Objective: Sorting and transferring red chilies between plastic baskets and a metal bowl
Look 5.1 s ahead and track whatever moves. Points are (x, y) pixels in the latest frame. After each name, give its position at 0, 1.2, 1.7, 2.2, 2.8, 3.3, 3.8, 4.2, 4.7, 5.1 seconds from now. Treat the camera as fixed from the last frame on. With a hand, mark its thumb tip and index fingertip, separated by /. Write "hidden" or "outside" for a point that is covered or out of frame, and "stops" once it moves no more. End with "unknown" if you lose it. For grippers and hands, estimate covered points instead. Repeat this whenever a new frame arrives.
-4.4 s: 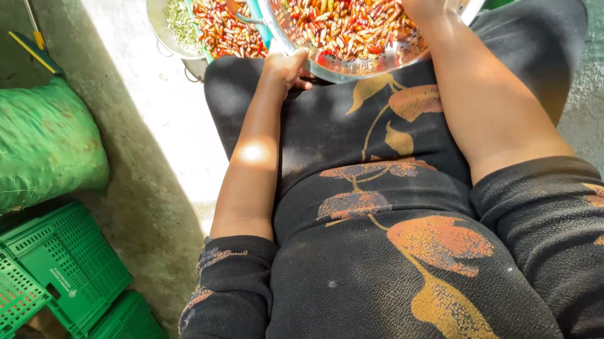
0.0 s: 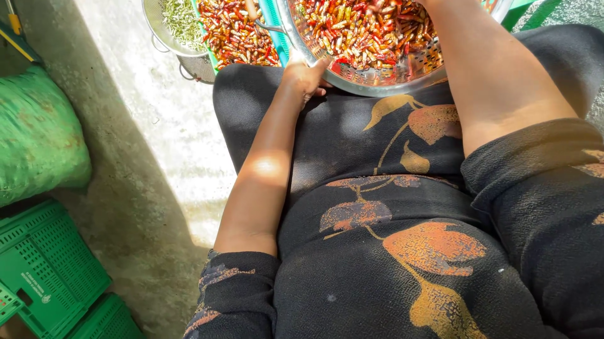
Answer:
metal colander bowl of chilies: (382, 33) (386, 24) (380, 23) (374, 24) (372, 26) (392, 19) (390, 15) (390, 15) outside outside
left hand: (330, 58)/(324, 66) (329, 50)/(315, 52) (324, 49)/(319, 59) (322, 48)/(307, 47) (325, 44)/(314, 46) (333, 44)/(330, 52) (331, 43)/(325, 50) (330, 44)/(326, 52) (308, 25)/(301, 19) (288, 28)/(285, 17)

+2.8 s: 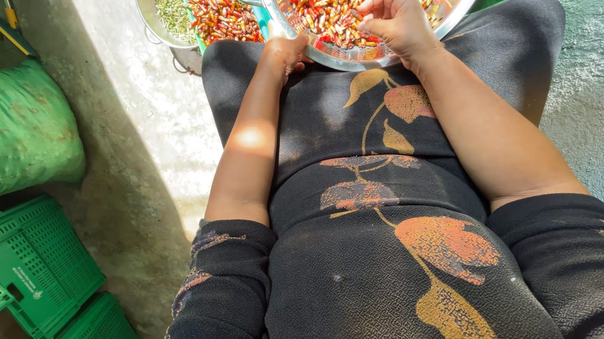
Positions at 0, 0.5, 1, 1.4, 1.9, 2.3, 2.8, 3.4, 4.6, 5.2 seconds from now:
metal colander bowl of chilies: (354, 17) (371, 6) (366, 4) (367, 4) outside outside outside outside outside outside
left hand: (308, 34)/(298, 37) (315, 33)/(313, 43) (313, 32)/(309, 40) (313, 33)/(309, 42) (287, 13)/(282, 8) (268, 16)/(266, 6) (306, 29)/(299, 27) (298, 54)/(284, 24) (296, 52)/(277, 4) (263, 48)/(238, 8)
right hand: (356, 28)/(359, 11) (351, 19)/outside (407, 8)/(401, 1) (417, 9)/(417, 10) outside outside outside outside outside outside

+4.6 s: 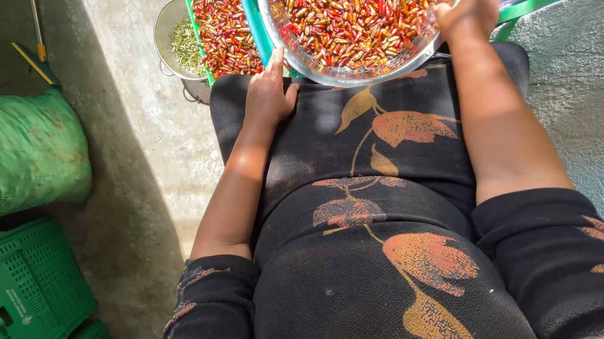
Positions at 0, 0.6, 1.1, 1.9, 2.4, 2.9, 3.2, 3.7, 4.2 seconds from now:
metal colander bowl of chilies: (353, 24) (360, 4) outside outside (422, 0) stops
teal plastic basket of red chilies: (259, 33) (259, 33) (259, 33) (259, 33) (259, 33) (259, 33) (261, 34) (229, 34) (161, 54)
left hand: (298, 87)/(281, 47) (268, 84)/(247, 50) (269, 85)/(251, 55) (273, 84)/(264, 68) (256, 81)/(245, 87) (304, 73)/(281, 54) (288, 71)/(268, 81) (208, 51)/(203, 46) (134, 64)/(130, 63)
right hand: (439, 1)/(462, 1) (421, 25)/(425, 31) outside (476, 7)/outside (386, 114)/(409, 117) (390, 98)/(396, 105) (388, 99)/(395, 106) (390, 99)/(392, 106) (389, 101)/(389, 104)

